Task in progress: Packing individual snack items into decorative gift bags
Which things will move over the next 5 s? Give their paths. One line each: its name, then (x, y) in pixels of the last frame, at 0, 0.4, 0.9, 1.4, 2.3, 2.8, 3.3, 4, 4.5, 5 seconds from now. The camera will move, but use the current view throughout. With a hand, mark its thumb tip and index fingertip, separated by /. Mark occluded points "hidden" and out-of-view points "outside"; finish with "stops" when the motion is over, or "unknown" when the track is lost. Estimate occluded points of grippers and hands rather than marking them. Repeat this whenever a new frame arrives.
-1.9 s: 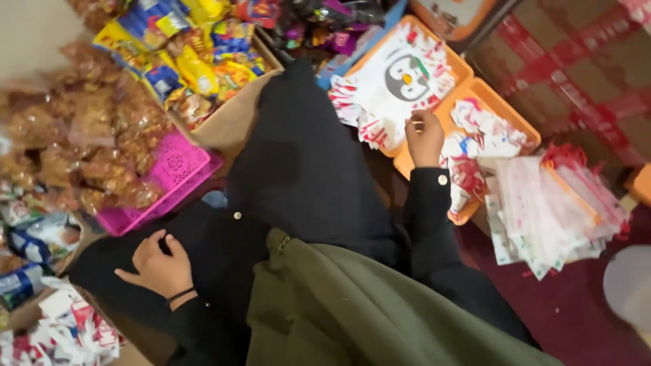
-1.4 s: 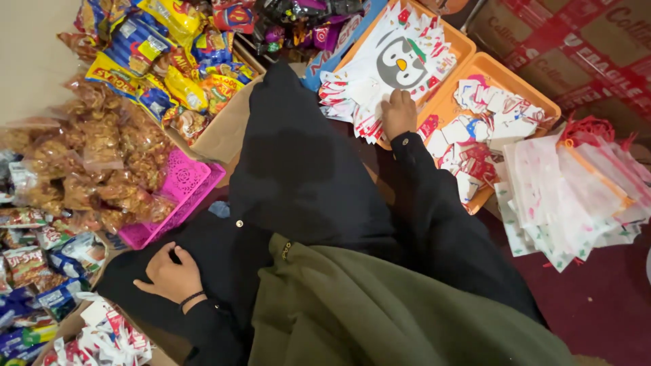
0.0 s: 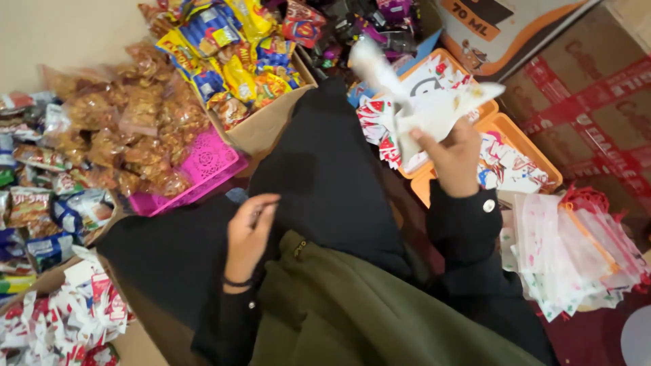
white penguin gift bag with long ears: (427, 107) (288, 169) (216, 219) (259, 205) (183, 206) (73, 248) (98, 237) (211, 216) (221, 229) (229, 226)
brown snack in clear wrapper: hidden hidden hidden hidden hidden (188, 122) (193, 141) (229, 208) (247, 228) (247, 226)
left hand: (271, 206)/(277, 196) (297, 180)/(283, 178) (229, 209)/(194, 182) (245, 226)/(237, 184) (187, 222)/(155, 192) (104, 263)/(59, 262) (124, 259)/(78, 246) (223, 238)/(187, 196) (248, 246)/(219, 197) (247, 245)/(227, 198)
right hand: (415, 132)/(431, 119) (306, 203)/(309, 203) (286, 245)/(258, 226) (260, 176)/(259, 162) (248, 118)/(248, 125) (201, 123)/(182, 100) (207, 144)/(201, 137) (232, 213)/(227, 188) (246, 233)/(237, 230) (263, 229)/(236, 220)

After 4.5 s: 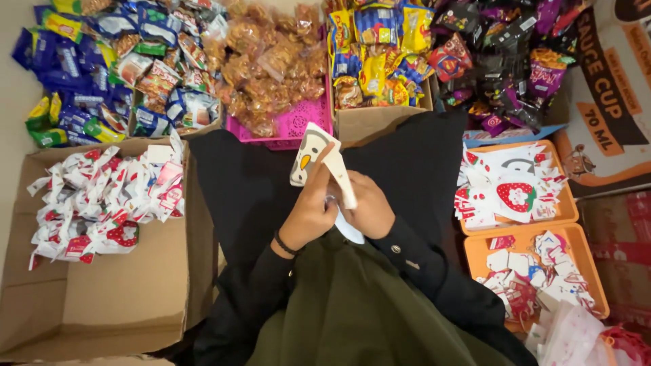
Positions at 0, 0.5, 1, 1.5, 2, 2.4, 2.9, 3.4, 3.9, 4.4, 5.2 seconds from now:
white penguin gift bag with long ears: (328, 175) (326, 177) (341, 192) (357, 163) (339, 135) (311, 133) (309, 130) (321, 134) (325, 138) (302, 137) (302, 148)
brown snack in clear wrapper: (336, 188) (337, 186) (339, 185) (349, 174) (324, 148) (309, 135) (303, 131) (311, 139) hidden hidden hidden
white, brown and green snack sachet: hidden hidden hidden hidden hidden (190, 98) (190, 87) (273, 143) (305, 154) (295, 159) (285, 159)
left hand: (331, 203)/(341, 148) (326, 202)/(340, 153) (326, 198)/(339, 157) (344, 189)/(349, 182) (327, 176)/(319, 148) (203, 92)/(190, 91) (195, 94)/(187, 95) (268, 161)/(257, 144) (311, 171)/(297, 144) (297, 161)/(287, 146) (277, 171)/(280, 156)
right hand: (335, 192)/(327, 185) (338, 198)/(324, 178) (351, 166)/(345, 160) (370, 139)/(369, 154) (356, 117)/(349, 120) (335, 102)/(328, 107) (333, 99)/(326, 105) (342, 111)/(336, 116) (346, 117)/(335, 123) (312, 131)/(301, 135) (312, 126)/(306, 130)

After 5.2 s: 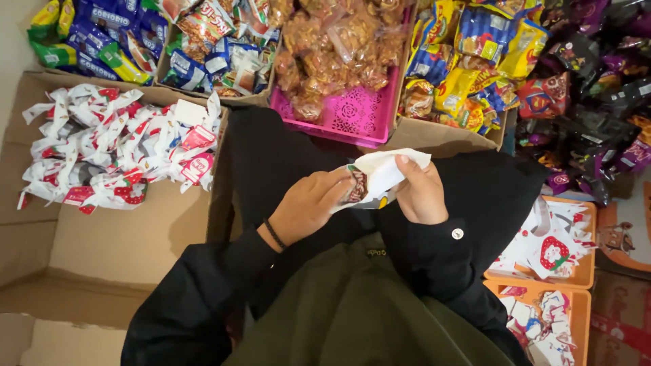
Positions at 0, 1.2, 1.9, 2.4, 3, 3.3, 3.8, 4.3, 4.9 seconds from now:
white penguin gift bag with long ears: (378, 178) (320, 146) (331, 143) (376, 214) (430, 243) (427, 243) (437, 241) (439, 228) (487, 254)
white, brown and green snack sachet: (355, 184) (314, 139) (325, 139) (376, 208) (413, 229) (432, 239) (429, 236) hidden hidden
blue cookie packet: hidden (150, 29) (156, 67) (330, 204) (424, 241) (432, 257) (442, 247) (427, 226) hidden
left hand: (342, 194)/(352, 179) (161, 34)/(157, 31) (160, 79)/(136, 55) (309, 214)/(310, 185) (430, 244)/(436, 228) (407, 270)/(378, 222) (399, 294)/(398, 217) (427, 231)/(421, 198) (481, 250)/(476, 247)
right hand: (397, 156)/(390, 159) (351, 98)/(341, 98) (372, 114)/(365, 117) (419, 182)/(413, 190) (460, 234)/(446, 237) (480, 242)/(463, 239) (495, 233)/(487, 225) (493, 245)/(490, 238) (514, 264)/(514, 257)

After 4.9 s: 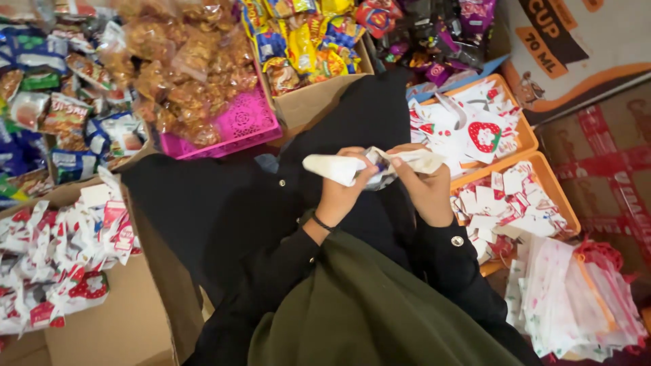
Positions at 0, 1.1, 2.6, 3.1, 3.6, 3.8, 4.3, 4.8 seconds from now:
white penguin gift bag with long ears: (374, 168) (396, 156) (394, 160) (383, 162) (386, 159) (385, 159) (394, 154) (399, 156)
white, brown and green snack sachet: hidden hidden (392, 156) (385, 158) (392, 156) (389, 156) (399, 148) (405, 147)
left hand: (376, 167)/(371, 167) (396, 147)/(397, 135) (351, 104)/(358, 85) (341, 149)/(346, 146) (343, 160)/(300, 100) (366, 192)/(355, 122) (386, 143)/(392, 136) (390, 132)/(393, 127)
right hand: (390, 162)/(389, 157) (423, 158)/(437, 125) (423, 154)/(425, 154) (417, 157)/(424, 157) (415, 153)/(419, 148) (421, 151)/(425, 147) (425, 147)/(429, 155) (432, 141)/(427, 142)

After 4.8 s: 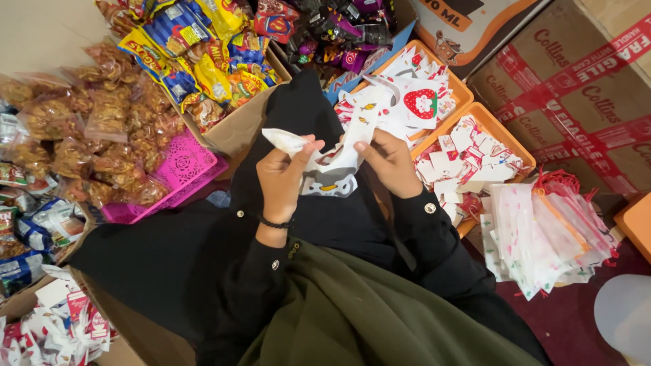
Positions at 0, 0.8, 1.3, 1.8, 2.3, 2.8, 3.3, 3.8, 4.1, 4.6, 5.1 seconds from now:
white penguin gift bag with long ears: (328, 166) (326, 171) (326, 171) (329, 169) (335, 178) (345, 172) (331, 166) (335, 166) stops
red and white gift tag with string: hidden hidden hidden hidden hidden hidden hidden (459, 160) (470, 146) (467, 140) (458, 137)
left hand: (311, 145)/(312, 139) (280, 149)/(282, 147) (290, 157)/(278, 127) (334, 178)/(324, 141) (336, 161)/(331, 137) (346, 164)/(341, 154) (331, 152)/(328, 145) (336, 152)/(333, 143) stops
right hand: (352, 142)/(349, 144) (355, 143)/(353, 151) (351, 139)/(349, 146) (352, 147)/(352, 152) (353, 148)/(350, 148) (371, 139)/(367, 134) (458, 159)/(463, 157) (474, 150)/(472, 147) (489, 124)/(490, 120) (484, 102)/(487, 94) (451, 108)/(465, 87)

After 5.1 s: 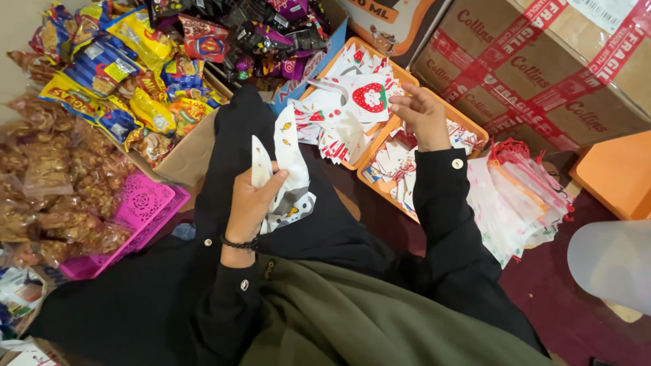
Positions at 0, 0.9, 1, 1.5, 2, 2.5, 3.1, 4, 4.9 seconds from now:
white penguin gift bag with long ears: (287, 193) (287, 188) (286, 183) (283, 197) (277, 199) (283, 200) (296, 195) (281, 205) (277, 192)
red and white gift tag with string: (405, 134) (318, 156) (304, 162) (295, 191) (289, 195) (293, 199) (308, 175) (300, 183) (314, 168)
left hand: (287, 172)/(285, 167) (289, 169)/(276, 157) (286, 169)/(279, 159) (291, 172)/(289, 164) (276, 169)/(274, 156) (280, 170)/(278, 160) (306, 188)/(292, 171) (282, 186)/(263, 165) (280, 213)/(248, 150)
right hand: (392, 107)/(401, 85) (322, 153)/(320, 121) (307, 162)/(305, 138) (299, 167)/(288, 155) (293, 170)/(294, 168) (284, 174)/(294, 171) (305, 172)/(309, 141) (298, 167)/(290, 167) (288, 175)/(294, 169)

